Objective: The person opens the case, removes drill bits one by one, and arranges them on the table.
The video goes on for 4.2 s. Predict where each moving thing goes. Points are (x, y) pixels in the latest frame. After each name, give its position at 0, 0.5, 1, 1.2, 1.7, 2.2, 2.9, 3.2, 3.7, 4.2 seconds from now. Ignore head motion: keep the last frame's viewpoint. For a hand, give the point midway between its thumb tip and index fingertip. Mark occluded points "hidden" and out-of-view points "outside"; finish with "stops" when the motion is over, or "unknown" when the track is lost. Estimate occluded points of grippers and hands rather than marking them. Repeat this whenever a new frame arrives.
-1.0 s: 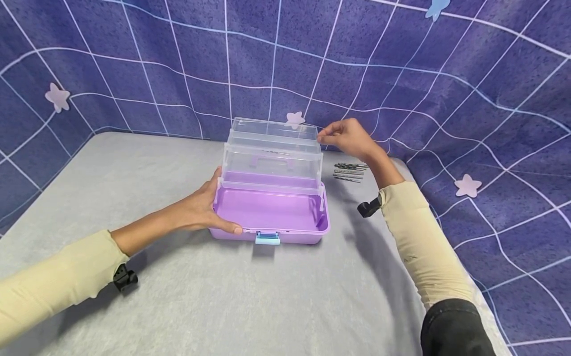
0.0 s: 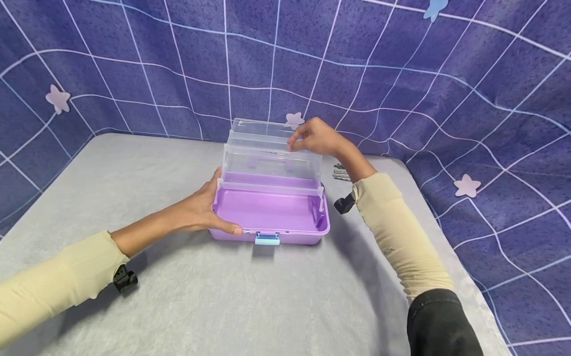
thin metal drill bit: (272, 152) (275, 152) (276, 147) (277, 147) (281, 140) (306, 146) (335, 157) (342, 165) (346, 178) (347, 184)
right hand: (282, 147) (280, 149) (283, 149) (283, 150) (290, 143) (317, 149) (342, 160) (351, 167) (353, 182) (351, 185)

